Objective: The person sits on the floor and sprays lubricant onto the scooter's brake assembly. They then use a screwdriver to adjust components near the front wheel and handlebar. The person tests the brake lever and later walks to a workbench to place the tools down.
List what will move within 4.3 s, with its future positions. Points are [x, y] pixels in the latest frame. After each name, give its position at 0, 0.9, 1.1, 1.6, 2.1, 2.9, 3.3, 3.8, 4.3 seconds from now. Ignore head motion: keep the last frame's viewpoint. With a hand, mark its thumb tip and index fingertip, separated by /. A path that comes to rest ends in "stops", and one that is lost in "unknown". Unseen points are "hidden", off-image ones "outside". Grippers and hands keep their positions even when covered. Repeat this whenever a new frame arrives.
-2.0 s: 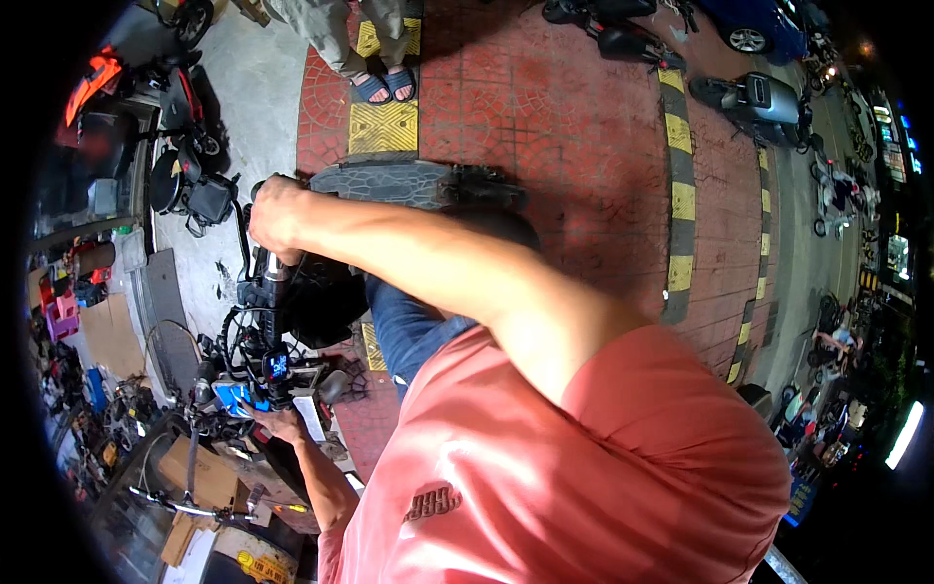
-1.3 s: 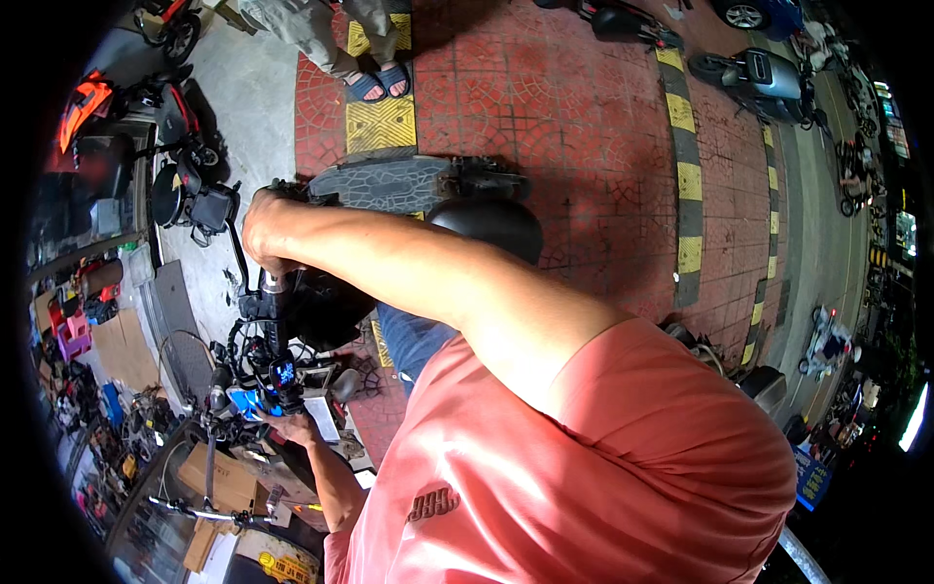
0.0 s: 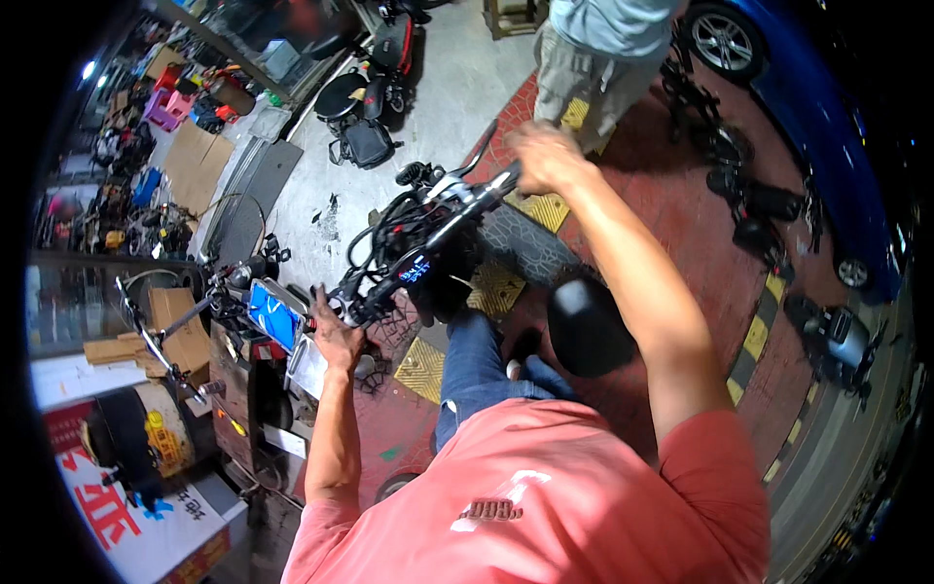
black electric scooter with seat: [467, 263] [502, 248] [470, 250] [476, 240] [455, 235] stops
long yellow-handled screwdriver: [236, 426] [236, 426] [236, 426] [236, 426] [236, 426] [236, 426] [242, 403] [265, 416] [264, 470]
orange T-handle hex keys: hidden hidden [222, 408] [222, 408] [222, 408] [222, 408] [230, 404] [246, 413] [255, 447]
left hand: [357, 313]/[319, 284] [419, 313]/[367, 288] [448, 341]/[404, 312] [346, 370]/[345, 358] [314, 476]/[323, 480] [233, 400]/[227, 418] [239, 402]/[237, 412] [252, 411]/[257, 413] [258, 449]/[259, 453]
right hand: [532, 183]/[518, 145] [599, 342]/[601, 349] [540, 305]/[539, 303] [513, 275]/[541, 258] [254, 221]/[257, 200] [160, 356]/[155, 348] [160, 352]/[157, 345] [162, 355]/[158, 348] [160, 362]/[152, 351]

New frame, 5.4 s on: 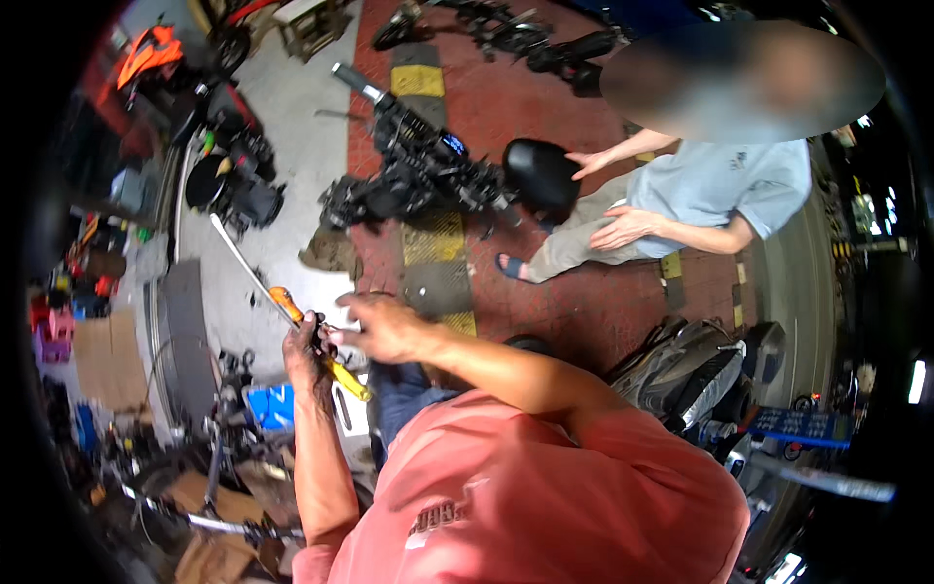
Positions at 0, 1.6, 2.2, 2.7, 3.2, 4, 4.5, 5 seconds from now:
long yellow-handled screwdriver: [299, 330] [161, 431] [118, 413] [107, 414] [97, 415] hidden [92, 485] [137, 531]
orange T-handle hex keys: [289, 307] [104, 230] [69, 297] hidden [93, 474] [129, 524] hidden hidden
left hand: [307, 316]/[314, 323] [151, 421]/[155, 424] [115, 411]/[115, 406] [102, 421]/[104, 417] [91, 408]/[91, 405] unknown
right hand: [337, 337]/[340, 302] [112, 236]/[117, 233] [70, 299]/[73, 295] unknown

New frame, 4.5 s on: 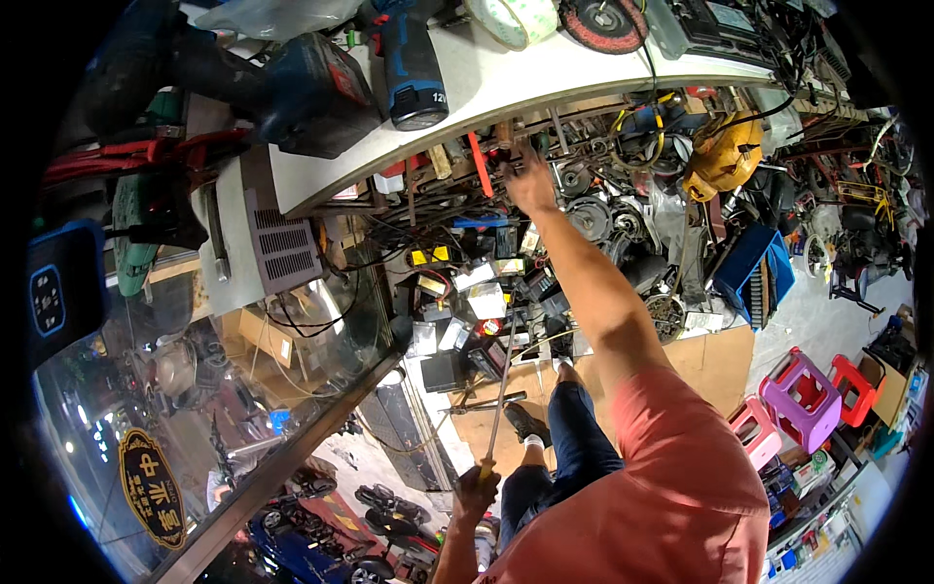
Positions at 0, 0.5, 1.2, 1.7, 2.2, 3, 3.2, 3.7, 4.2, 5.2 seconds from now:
long yellow-handled screwdriver: [492, 445] [477, 253] hidden hidden hidden hidden hidden hidden hidden hidden
left hand: [496, 475]/[495, 470] [466, 268]/[473, 263] [492, 418]/[491, 422] [449, 518]/[453, 510] [592, 551]/[596, 546] [535, 567]/[537, 561] [540, 547]/[543, 540] outside outside outside
right hand: [505, 163]/[517, 148] [649, 388]/[659, 382] [631, 368]/[630, 365] [615, 340]/[614, 341] [378, 478]/[379, 473] [354, 496]/[355, 492] [361, 538]/[362, 532] [430, 575]/[427, 569] [463, 570]/[462, 565] [479, 527]/[479, 522]

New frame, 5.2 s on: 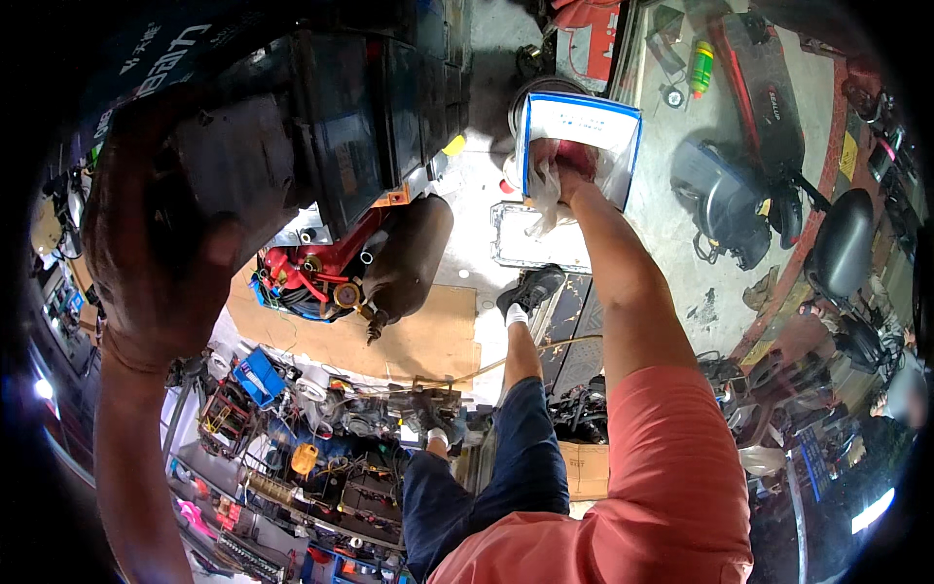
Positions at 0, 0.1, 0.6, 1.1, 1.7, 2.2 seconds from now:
left hand: [239, 227]/[199, 91] [234, 232]/[187, 105] [228, 230]/[182, 101] [220, 206]/[193, 92] [214, 191]/[178, 106] [243, 104]/[253, 49]
right hand: [536, 181]/[541, 167] [536, 189]/[540, 176] [544, 166]/[550, 151] [550, 167]/[556, 156] [567, 169]/[566, 193] [600, 490]/[595, 503]

